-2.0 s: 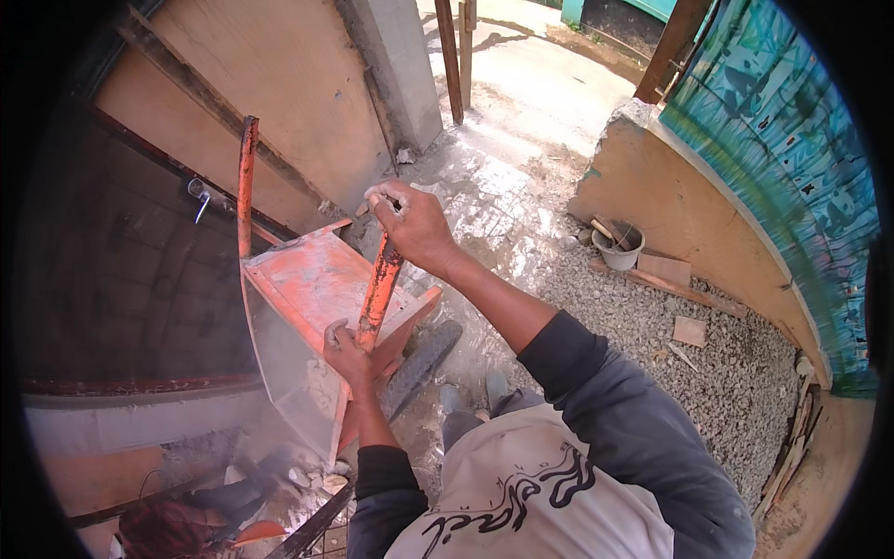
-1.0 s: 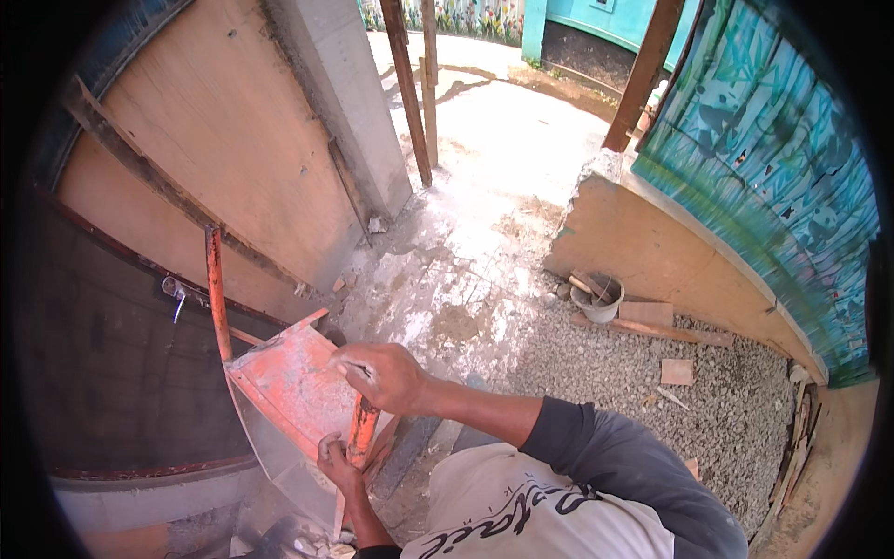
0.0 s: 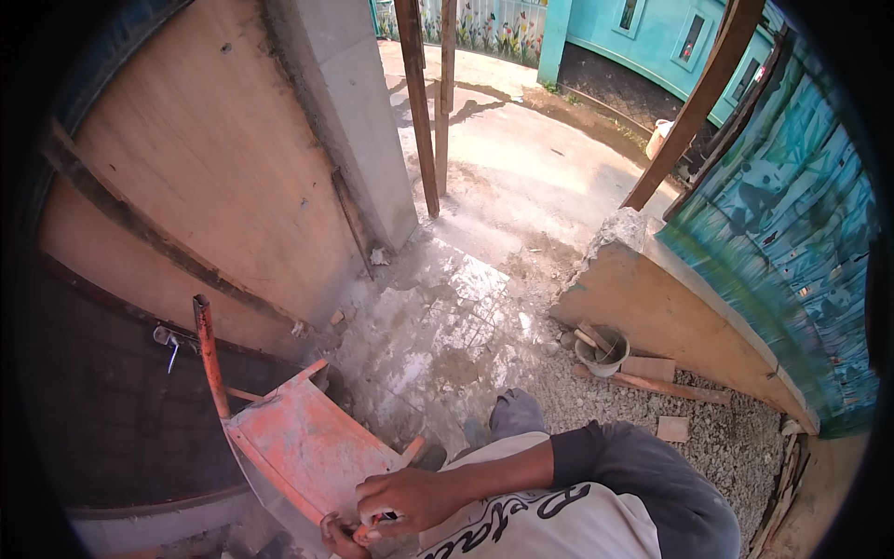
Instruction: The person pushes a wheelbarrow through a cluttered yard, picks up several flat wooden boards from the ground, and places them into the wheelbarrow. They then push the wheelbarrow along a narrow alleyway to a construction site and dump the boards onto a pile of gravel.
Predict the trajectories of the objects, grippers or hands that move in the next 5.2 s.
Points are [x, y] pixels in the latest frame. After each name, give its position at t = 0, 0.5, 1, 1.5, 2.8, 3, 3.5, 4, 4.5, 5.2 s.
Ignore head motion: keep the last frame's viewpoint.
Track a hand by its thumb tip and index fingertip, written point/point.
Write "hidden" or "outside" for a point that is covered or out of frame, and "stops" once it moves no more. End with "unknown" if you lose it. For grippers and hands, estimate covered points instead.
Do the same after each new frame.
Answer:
orange wheelbarrow: [310, 454] [307, 446] [304, 433] [295, 443] outside outside outside stops
left hand: [330, 519]/[338, 514] [320, 513]/[318, 511] [355, 508]/[349, 494] [358, 506]/[356, 498] [391, 467]/[378, 472] [400, 459]/[374, 460] [404, 454]/[376, 451] [404, 458]/[374, 456] stops
right hand: [380, 538]/[375, 522] [381, 476]/[350, 453] [473, 336]/[470, 341] [441, 360]/[437, 364] [364, 532]/[340, 523] [365, 530]/[336, 521] [366, 521]/[338, 517] [366, 526]/[339, 520] stops

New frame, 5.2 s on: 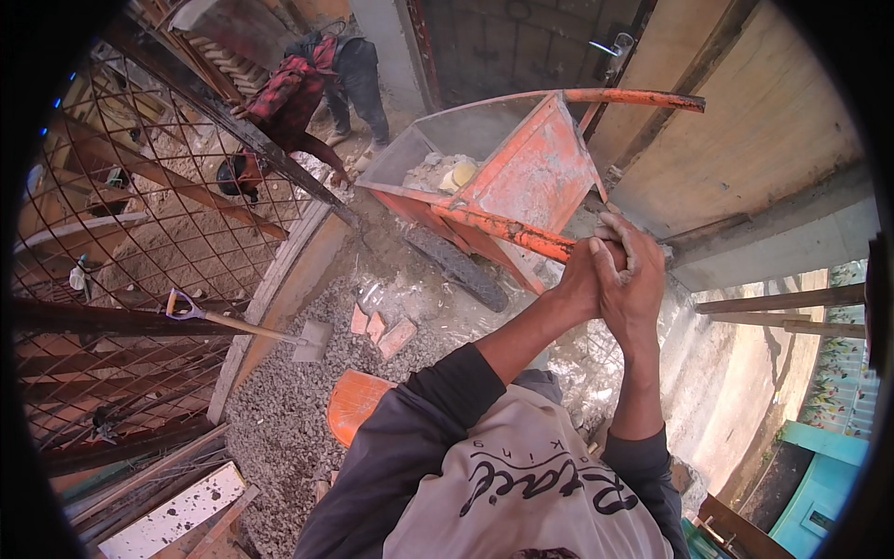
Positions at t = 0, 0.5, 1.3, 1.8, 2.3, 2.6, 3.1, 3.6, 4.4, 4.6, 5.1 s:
orange wheelbarrow: [499, 186] [491, 185] [488, 188] [500, 185] [531, 186] [546, 187] [532, 194] [505, 194] [496, 190] [492, 191] [473, 204]
left hand: [638, 284]/[636, 256] [638, 285]/[635, 255] [611, 214]/[606, 186] [602, 221]/[608, 216] [559, 215]/[580, 212] [563, 217]/[580, 211] [569, 215]/[584, 210] [485, 304]/[492, 305] [456, 407]/[459, 414] stops
right hand: [597, 247]/[607, 218] [600, 245]/[611, 216] [589, 225]/[593, 208] [577, 243]/[573, 240] [578, 231]/[572, 227] [585, 236]/[576, 223] [587, 232]/[578, 219] [592, 223]/[584, 216] [603, 221]/[597, 213] [604, 220]/[596, 211] [613, 213]/[604, 208]

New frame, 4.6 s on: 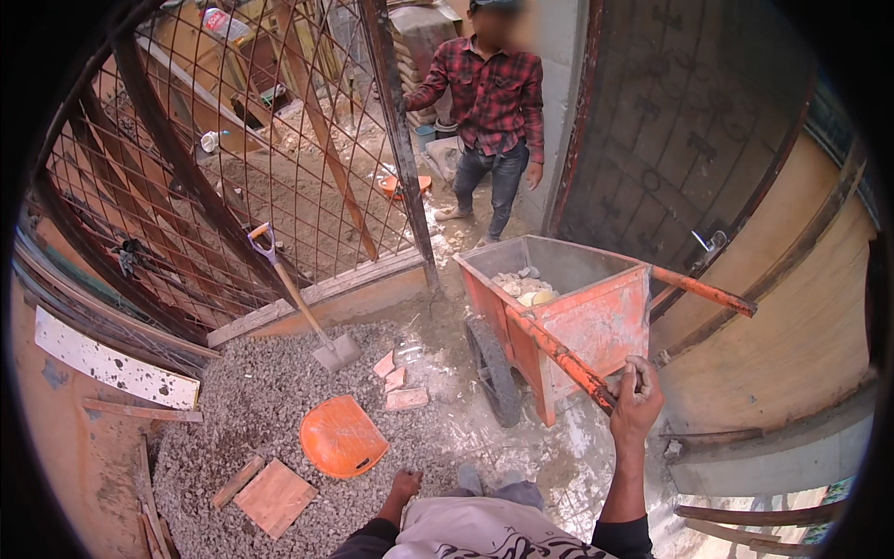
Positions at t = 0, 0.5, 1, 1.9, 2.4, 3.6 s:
orange wheelbarrow: [562, 310] [543, 313] [534, 314] [527, 319] [538, 310] [558, 309]
left hand: [422, 471]/[420, 479] [422, 477]/[417, 485] [419, 477]/[416, 485] [298, 232]/[258, 241] [600, 359]/[600, 351] [603, 368]/[595, 379]

